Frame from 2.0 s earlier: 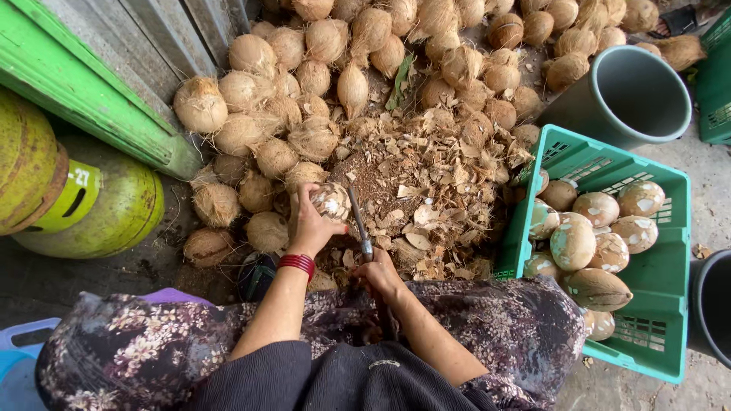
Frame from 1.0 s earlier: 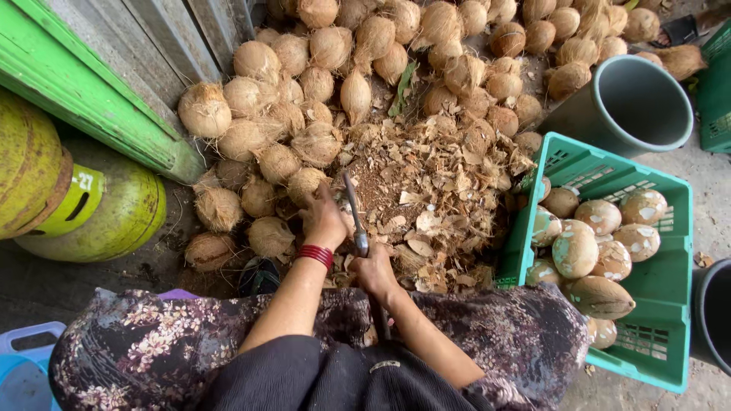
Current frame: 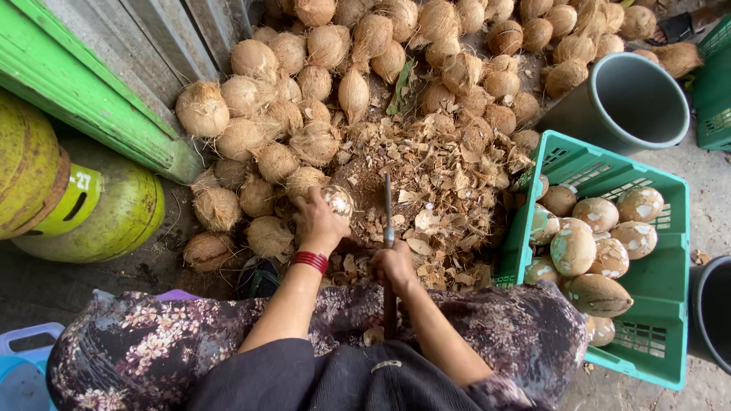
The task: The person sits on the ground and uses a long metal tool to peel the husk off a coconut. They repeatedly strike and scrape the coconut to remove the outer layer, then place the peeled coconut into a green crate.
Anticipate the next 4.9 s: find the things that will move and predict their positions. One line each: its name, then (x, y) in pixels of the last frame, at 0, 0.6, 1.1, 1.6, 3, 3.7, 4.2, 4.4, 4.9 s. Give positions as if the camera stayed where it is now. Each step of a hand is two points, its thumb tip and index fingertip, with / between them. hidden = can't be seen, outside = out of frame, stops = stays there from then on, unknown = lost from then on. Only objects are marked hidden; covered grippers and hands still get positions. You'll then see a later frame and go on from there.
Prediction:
long metal blade tool: (388, 231) (362, 232) (365, 235) (369, 232) (355, 235) (374, 234) (367, 237) (362, 239) (357, 241)
left hand: (348, 233)/(323, 193) (338, 221)/(324, 180) (333, 216)/(325, 180) (345, 223)/(314, 180) (356, 214)/(336, 182) (356, 226)/(324, 177) (349, 229)/(323, 186) stops
right hand: (370, 255)/(370, 254) (357, 262)/(359, 254) (355, 259)/(355, 256) (359, 259)/(364, 254) (359, 258)/(353, 245) (363, 266)/(370, 260) (360, 269)/(366, 261) (354, 263)/(357, 257) (354, 263)/(360, 255)

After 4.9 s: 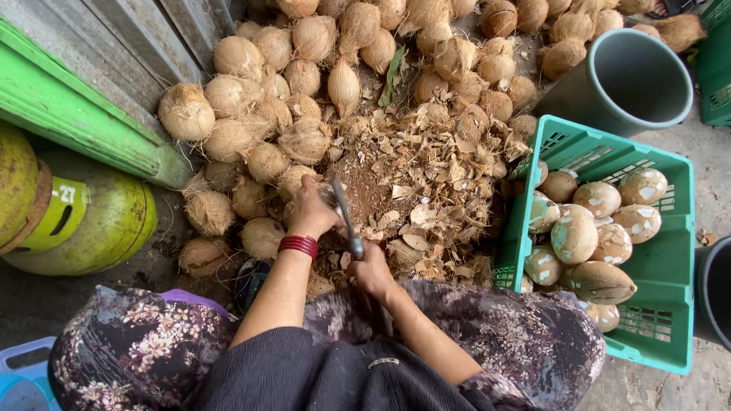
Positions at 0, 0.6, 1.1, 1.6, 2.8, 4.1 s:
long metal blade tool: (353, 237) (365, 238) (363, 241) (369, 226) (365, 233) (371, 232)
left hand: (346, 223)/(314, 182) (345, 226)/(312, 181) (345, 217)/(296, 195) (337, 226)/(324, 181) (343, 218)/(328, 181) (336, 236)/(309, 192)
right hand: (351, 260)/(357, 252) (354, 265)/(361, 263) (357, 274)/(364, 268) (360, 258)/(367, 255) (350, 257)/(353, 255) (362, 268)/(364, 261)

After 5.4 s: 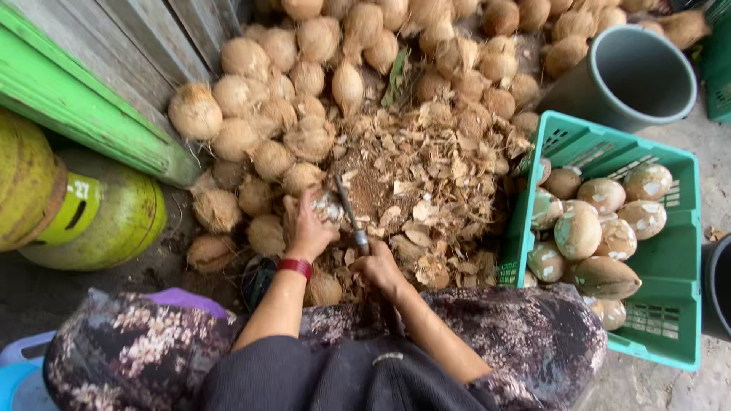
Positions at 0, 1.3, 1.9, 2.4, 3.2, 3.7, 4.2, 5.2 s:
long metal blade tool: (359, 232) (372, 235) (376, 224) (366, 228) (349, 230) (368, 233) (354, 228) (370, 225)
left hand: (337, 227)/(315, 183) (342, 241)/(330, 183) (338, 234)/(325, 183) (335, 233)/(324, 185) (345, 228)/(329, 187) (336, 234)/(320, 189) (353, 225)/(323, 177) (343, 228)/(330, 188)
right hand: (350, 264)/(355, 256) (367, 261)/(366, 257) (367, 251)/(374, 251) (356, 256)/(365, 253) (351, 271)/(353, 263) (361, 267)/(364, 259) (355, 259)/(357, 257) (363, 256)/(370, 254)

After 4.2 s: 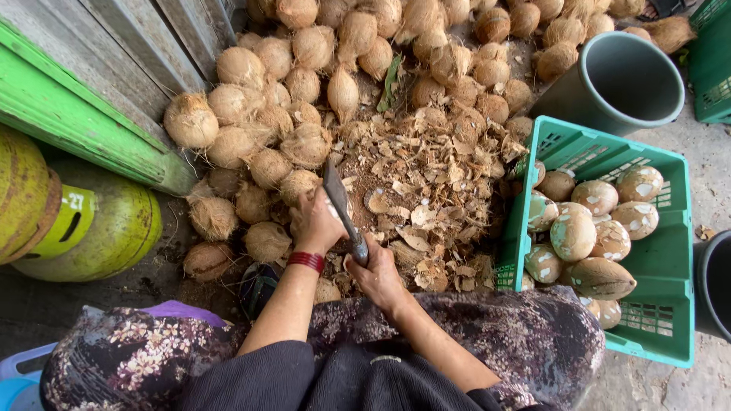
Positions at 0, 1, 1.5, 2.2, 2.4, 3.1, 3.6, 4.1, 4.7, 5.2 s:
partly shelled coconut: (331, 210) (339, 214) (341, 215) (338, 212) (330, 215) (338, 219) (332, 215) (346, 221) (342, 216) (338, 213)
long metal blade tool: (354, 236) (370, 233) (374, 226) (382, 221) (366, 245) (375, 247) (369, 248) (366, 243) (370, 243) (365, 235)
left hand: (353, 233)/(324, 186) (343, 236)/(330, 197) (339, 235)/(332, 197) (342, 234)/(331, 197) (341, 233)/(322, 195) (343, 237)/(330, 202) (343, 243)/(321, 191) (344, 219)/(336, 189) (351, 235)/(333, 193) (341, 243)/(335, 200)
right hand: (355, 266)/(358, 265) (364, 264)/(370, 262) (364, 258)/(369, 253) (368, 252)/(375, 252) (361, 274)/(362, 271) (364, 275)/(368, 272) (363, 279)/(367, 273) (360, 271)/(364, 264) (365, 267)/(367, 266) (358, 268)/(362, 263)

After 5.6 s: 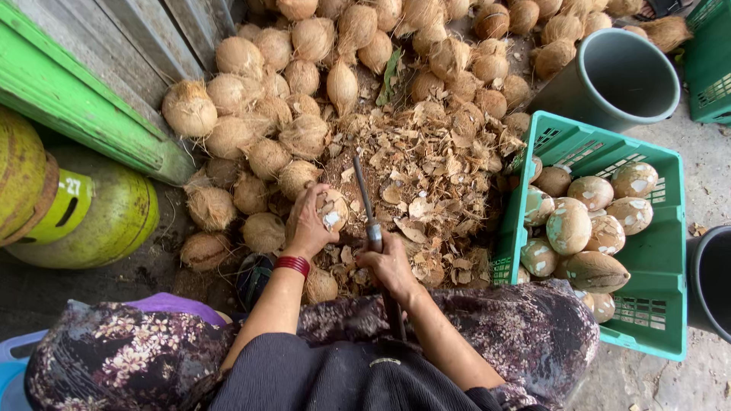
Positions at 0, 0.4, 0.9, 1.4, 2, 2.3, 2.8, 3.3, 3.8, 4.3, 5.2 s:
partly shelled coconut: (330, 210) (330, 213) (333, 208) (336, 199) (339, 196) (346, 197) (343, 207) (344, 206) (335, 199) (329, 205) (331, 206)
long metal blade tool: (372, 226) (361, 236) (363, 234) (370, 236) (365, 221) (373, 226) (368, 229) (375, 232) (376, 229) (370, 235) (370, 223)
left hand: (338, 236)/(326, 187) (340, 226)/(333, 186) (337, 232)/(329, 188) (344, 234)/(332, 178) (345, 219)/(339, 173) (350, 223)/(345, 176) (352, 224)/(337, 182) (350, 226)/(341, 181) (348, 225)/(327, 181) (345, 228)/(321, 187) (345, 231)/(320, 181)
right hand: (365, 257)/(369, 254) (345, 266)/(352, 264) (356, 257)/(360, 260) (362, 270)/(366, 262) (359, 256)/(363, 249) (361, 252)/(365, 248) (361, 262)/(366, 257) (364, 266)/(368, 262) (366, 261)/(373, 259) (361, 263)/(367, 260) (362, 256)/(369, 252)

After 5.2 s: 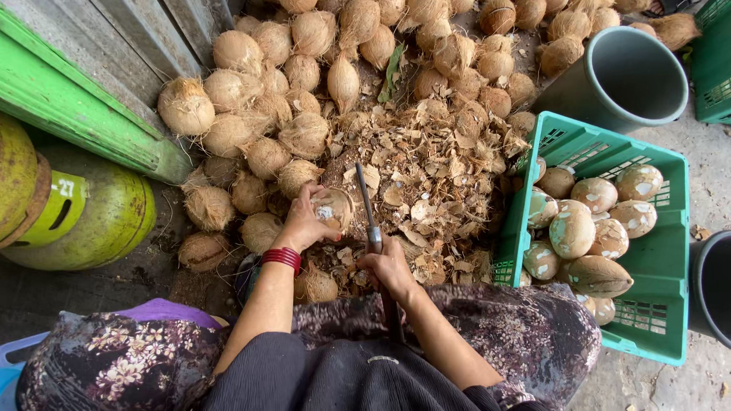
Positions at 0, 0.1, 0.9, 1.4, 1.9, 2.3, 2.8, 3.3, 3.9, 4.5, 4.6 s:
long metal blade tool: (372, 228) (373, 228) (365, 243) (370, 230) (372, 235) (367, 231) (361, 235) (369, 232) (381, 236) (363, 241) (362, 243)
left hand: (347, 236)/(321, 185) (345, 231)/(319, 187) (354, 234)/(324, 179) (347, 236)/(330, 177) (337, 233)/(334, 183) (336, 234)/(333, 181) (352, 231)/(334, 178) (342, 234)/(334, 184) stops
right hand: (364, 263)/(371, 258) (362, 258)/(370, 253) (359, 274)/(358, 262) (368, 256)/(362, 249) (363, 261)/(369, 257) (362, 261)/(368, 256) (359, 264)/(361, 258) (358, 264)/(363, 257) (365, 263)/(368, 257) (356, 271)/(357, 261) (350, 275)/(355, 263)

